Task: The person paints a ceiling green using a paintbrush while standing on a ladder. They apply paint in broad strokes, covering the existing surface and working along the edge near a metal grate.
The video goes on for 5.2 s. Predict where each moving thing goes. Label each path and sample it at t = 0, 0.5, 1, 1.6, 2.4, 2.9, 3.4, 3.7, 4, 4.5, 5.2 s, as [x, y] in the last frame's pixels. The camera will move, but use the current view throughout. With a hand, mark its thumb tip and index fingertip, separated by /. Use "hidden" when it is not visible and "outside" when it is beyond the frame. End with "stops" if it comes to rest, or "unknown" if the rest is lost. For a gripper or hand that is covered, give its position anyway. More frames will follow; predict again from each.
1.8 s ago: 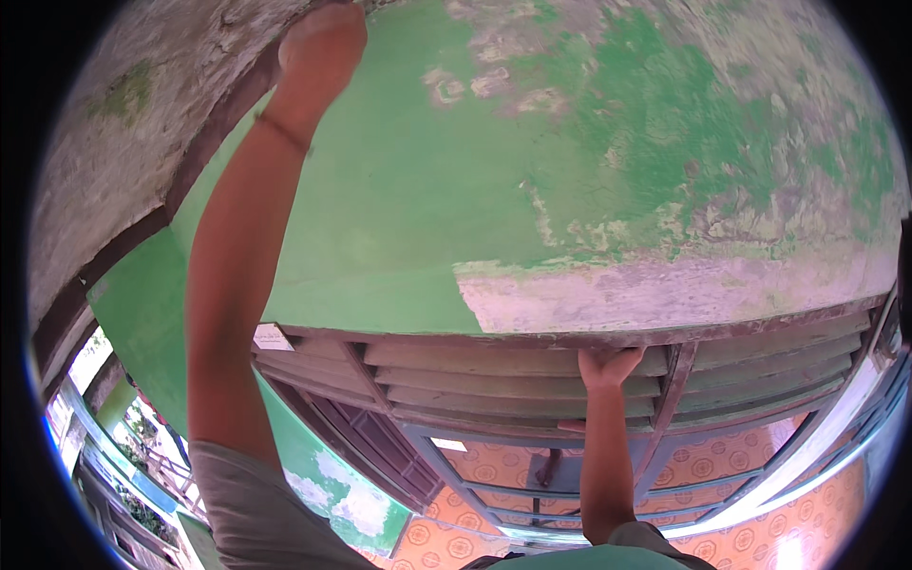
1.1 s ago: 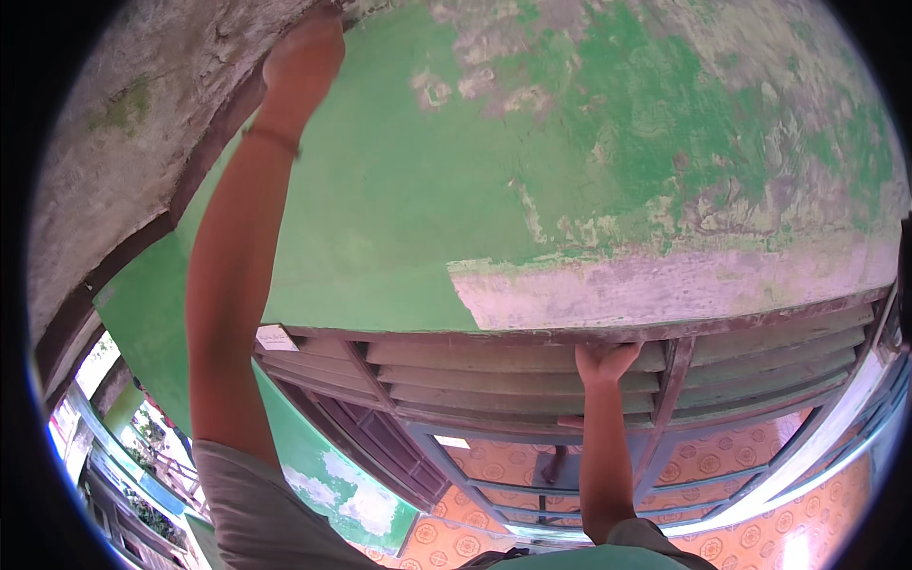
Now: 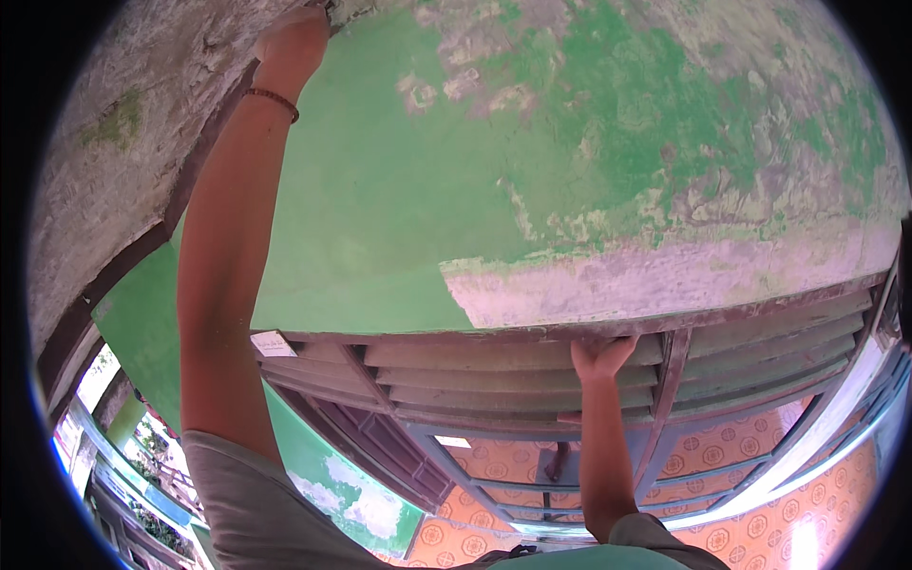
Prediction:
metal paint scraper: hidden [334, 24] hidden hidden [370, 34] [328, 14] [367, 37] [379, 39] [378, 31] [397, 26] [390, 9]
left hand: [305, 25]/[306, 18] [314, 38]/[313, 36] [330, 15]/[333, 3] [323, 25]/[325, 20] [350, 66]/[352, 63] [327, 38]/[326, 40] [348, 64]/[349, 59] [351, 54]/[352, 54] [353, 57]/[353, 57] [367, 53]/[372, 49] [365, 32]/[367, 27]

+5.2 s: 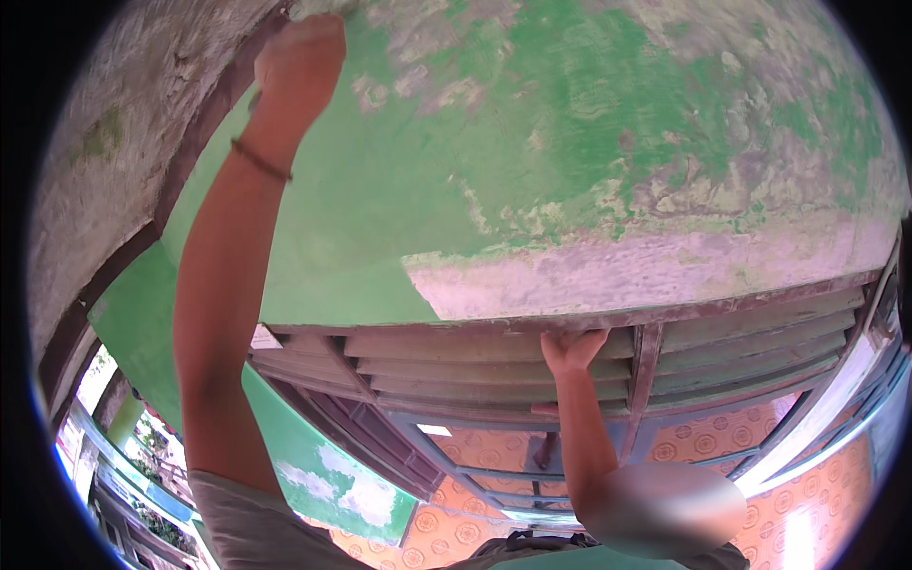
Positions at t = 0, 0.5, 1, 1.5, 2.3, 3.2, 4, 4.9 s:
metal paint scraper: [339, 14] [350, 51] [350, 29] [397, 213] [610, 432] [509, 268] [415, 81] [370, 41]
left hand: [316, 40]/[319, 34] [327, 87]/[324, 80] [331, 70]/[332, 58] [404, 224]/[414, 223] [402, 534]/[407, 536] [391, 332]/[428, 307] [421, 299]/[449, 274] [449, 297]/[474, 281]
right hand: [606, 306]/[582, 281] [605, 305]/[583, 283] [611, 305]/[589, 281] [547, 358]/[531, 332] [588, 449]/[609, 450] [497, 322]/[520, 251] [430, 103]/[424, 69] [350, 45]/[399, 33]

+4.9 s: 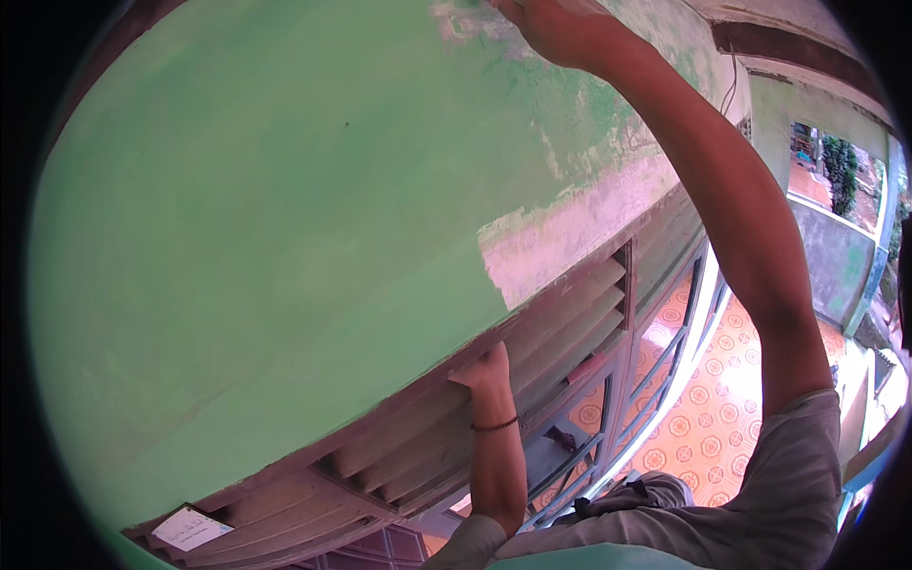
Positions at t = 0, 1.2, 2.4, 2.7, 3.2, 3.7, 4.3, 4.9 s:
metal paint scraper: [494, 4] [470, 15] hidden hidden hidden hidden hidden hidden
left hand: [431, 340]/[445, 312] [432, 340]/[439, 311] [404, 350]/[418, 304] [417, 338]/[424, 299] [429, 331]/[436, 295] [441, 326]/[451, 289] [442, 325]/[448, 291] [432, 328]/[446, 290]
right hand: outside/[499, 12] [485, 16]/[474, 14] outside/[444, 8] [441, 16]/[441, 22] [459, 1]/[460, 11] outside outside outside

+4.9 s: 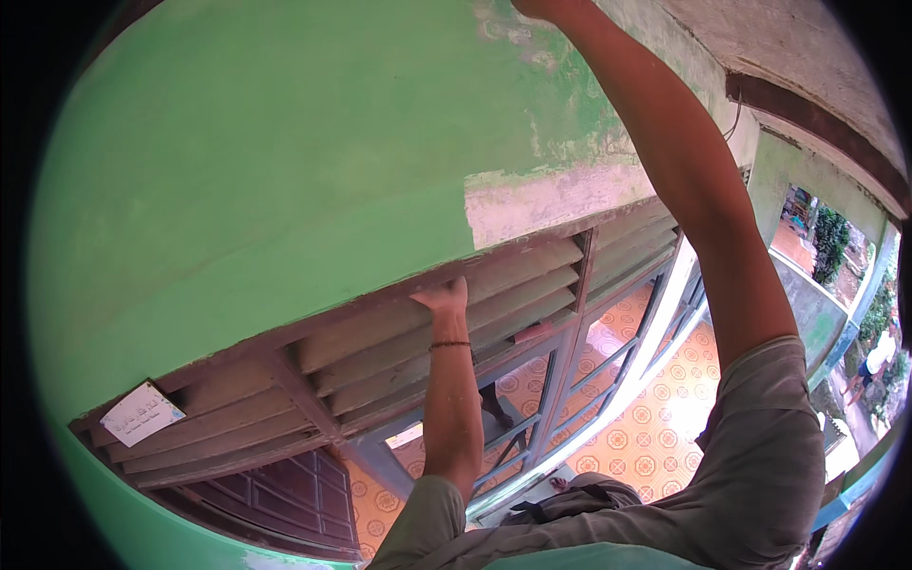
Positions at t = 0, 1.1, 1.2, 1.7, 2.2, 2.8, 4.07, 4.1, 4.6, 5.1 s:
metal paint scraper: hidden [497, 8] [497, 7] [495, 5] [494, 3] hidden [544, 56] [555, 46] [514, 79] [506, 51]
left hand: [397, 268]/[415, 241] [396, 267]/[404, 240] [397, 271]/[404, 245] [390, 271]/[404, 241] [389, 269]/[400, 240] [392, 272]/[403, 243] [392, 270]/[405, 243] [398, 266]/[409, 240] [376, 273]/[391, 245] [383, 270]/[397, 239]
right hand: outside outside outside outside outside outside [554, 67]/[551, 52] [561, 57]/[559, 43] [527, 88]/[517, 72] [513, 71]/[510, 51]

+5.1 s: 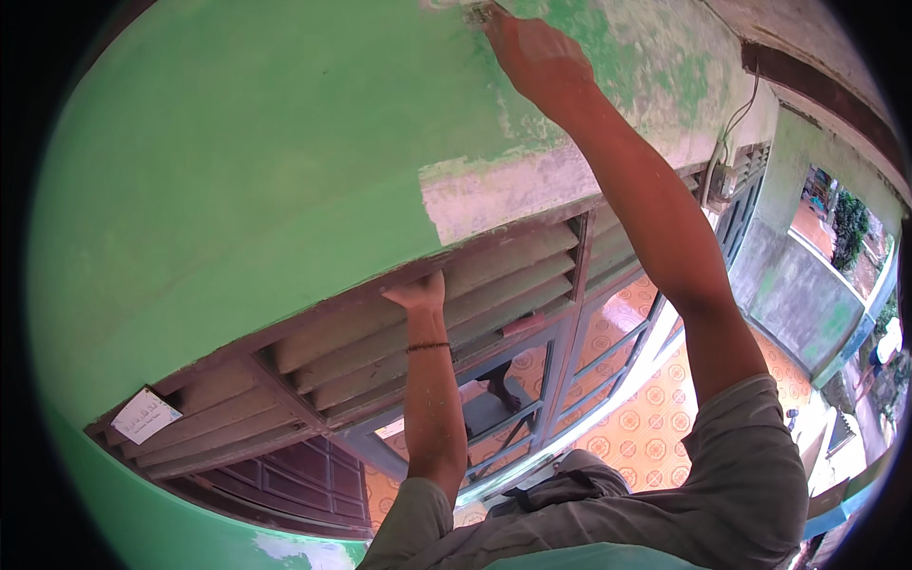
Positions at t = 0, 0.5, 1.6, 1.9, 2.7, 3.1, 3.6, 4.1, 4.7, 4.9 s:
metal paint scraper: [484, 17] [472, 48] [457, 48] [450, 42] hidden hidden [471, 118] [473, 52] [466, 54] [463, 55]
right hand: [493, 39]/[490, 17] [482, 69]/[485, 26] [475, 60]/[467, 48] [472, 54]/[466, 39] [475, 10]/outside [466, 12]/[470, 3] [480, 141]/[483, 110] [481, 75]/[481, 47] [487, 58]/[483, 37] [484, 67]/[484, 46]

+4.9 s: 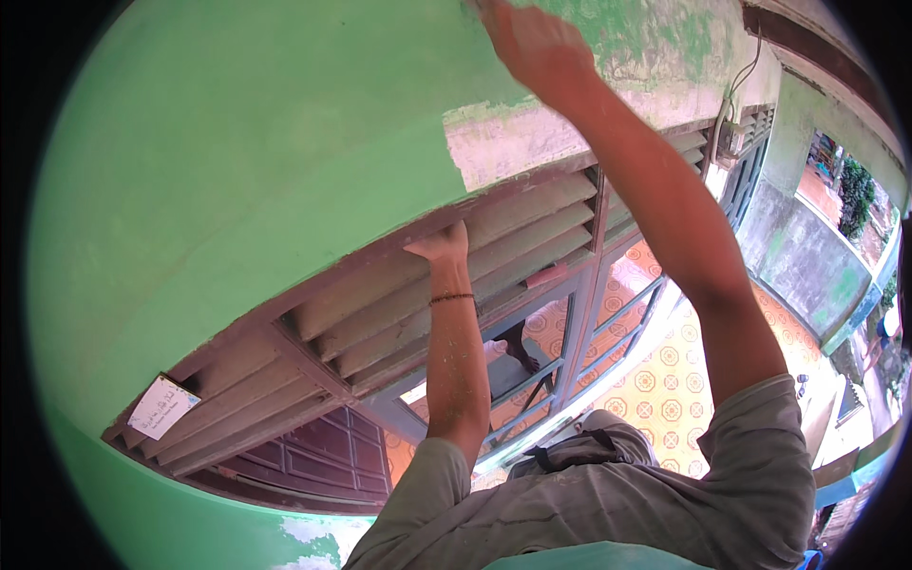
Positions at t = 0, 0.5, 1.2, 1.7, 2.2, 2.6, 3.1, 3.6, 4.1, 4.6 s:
metal paint scraper: [477, 7] [463, 23] outside outside outside outside hidden hidden hidden hidden
left hand: [393, 211]/[405, 179] [381, 219]/[401, 184] [386, 217]/[407, 182] [387, 220]/[402, 187] [389, 215]/[409, 180] [387, 221]/[405, 188] [404, 226]/[415, 196] [397, 222]/[411, 188] [388, 223]/[398, 190] [387, 226]/[403, 192]
right hand: [500, 17]/outside [481, 30]/[472, 21] outside outside outside outside outside outside outside outside

